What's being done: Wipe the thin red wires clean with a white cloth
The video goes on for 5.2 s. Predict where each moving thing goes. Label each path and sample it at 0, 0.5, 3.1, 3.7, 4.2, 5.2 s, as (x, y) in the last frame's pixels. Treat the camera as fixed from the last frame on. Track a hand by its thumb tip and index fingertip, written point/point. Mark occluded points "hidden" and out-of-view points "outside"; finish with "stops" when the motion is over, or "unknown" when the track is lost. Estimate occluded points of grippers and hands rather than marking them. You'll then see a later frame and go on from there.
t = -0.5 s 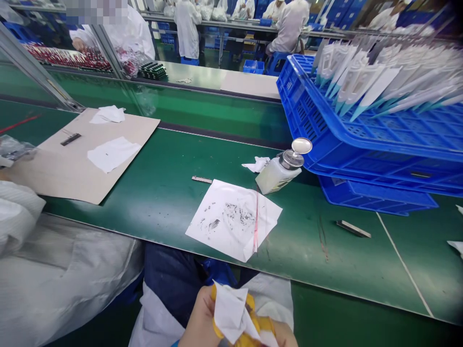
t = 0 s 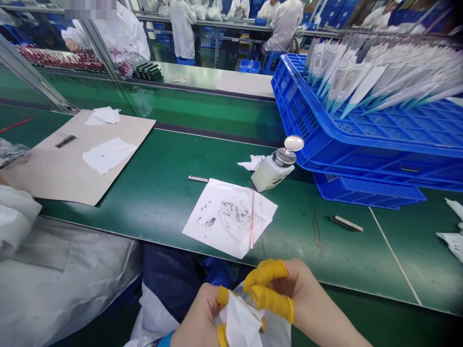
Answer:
white wiping cloth: (242, 322) hidden (244, 319) (277, 303) (283, 286) (241, 246)
right hand: (249, 301)/(245, 294) (290, 273)/(290, 272) (262, 271)/(262, 253) (316, 311)/(294, 301) (349, 332)/(311, 319) unknown

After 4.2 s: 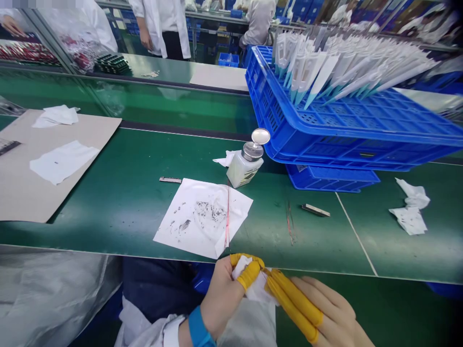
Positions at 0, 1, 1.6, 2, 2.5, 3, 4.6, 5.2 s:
white wiping cloth: (255, 281) (209, 248) (226, 304) (228, 298) (240, 286) (261, 323) (261, 309) (266, 330)
thin red wire: hidden hidden hidden hidden (245, 286) (249, 318) (268, 261) (328, 230)
left hand: (264, 261)/(262, 264) (208, 231)/(212, 227) (241, 286)/(249, 294) (236, 269)/(247, 274) (219, 247)/(254, 251) (250, 300)/(269, 302) (278, 302)/(279, 297) outside/(277, 327)

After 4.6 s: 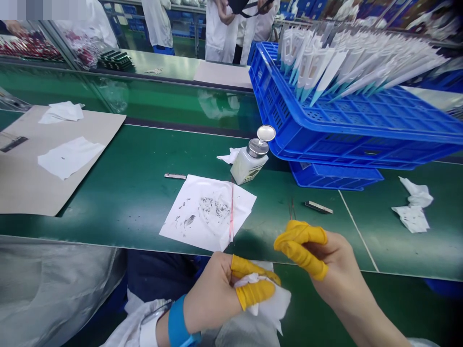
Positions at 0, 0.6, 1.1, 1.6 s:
white wiping cloth: (268, 299) (270, 320) (249, 305) (233, 294)
thin red wire: (275, 253) (332, 226) (297, 215) (299, 216)
left hand: (284, 291)/(284, 288) (294, 341)/(281, 317) unknown
right hand: (282, 251)/(280, 250) (329, 228)/(333, 225) (297, 206)/(303, 203) (268, 264)/(255, 253)

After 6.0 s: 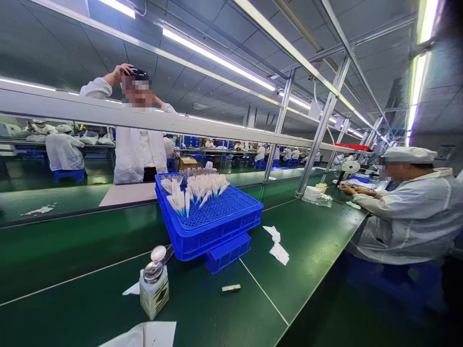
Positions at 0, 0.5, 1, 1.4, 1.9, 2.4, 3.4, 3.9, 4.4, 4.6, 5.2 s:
white wiping cloth: hidden hidden hidden hidden hidden outside hidden (123, 319) (146, 214) (133, 203) outside
thin red wire: hidden hidden outside outside (193, 337) (196, 336) outside (201, 328) (211, 286) (206, 295) hidden

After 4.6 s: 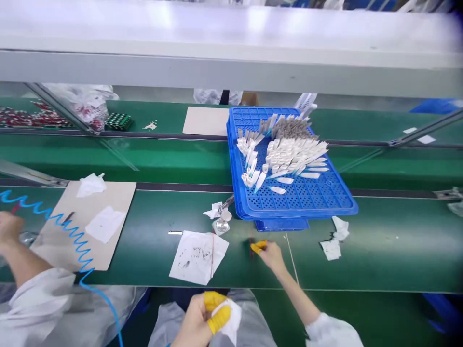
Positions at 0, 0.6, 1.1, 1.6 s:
white wiping cloth: (229, 319) (158, 279) (181, 281) (300, 345)
left hand: (233, 314)/(231, 308) (166, 265)/(168, 261) (172, 259)/(156, 253) (365, 312)/(365, 319)
right hand: (250, 242)/(254, 247) (256, 247)/(258, 250) outside/(371, 298) outside

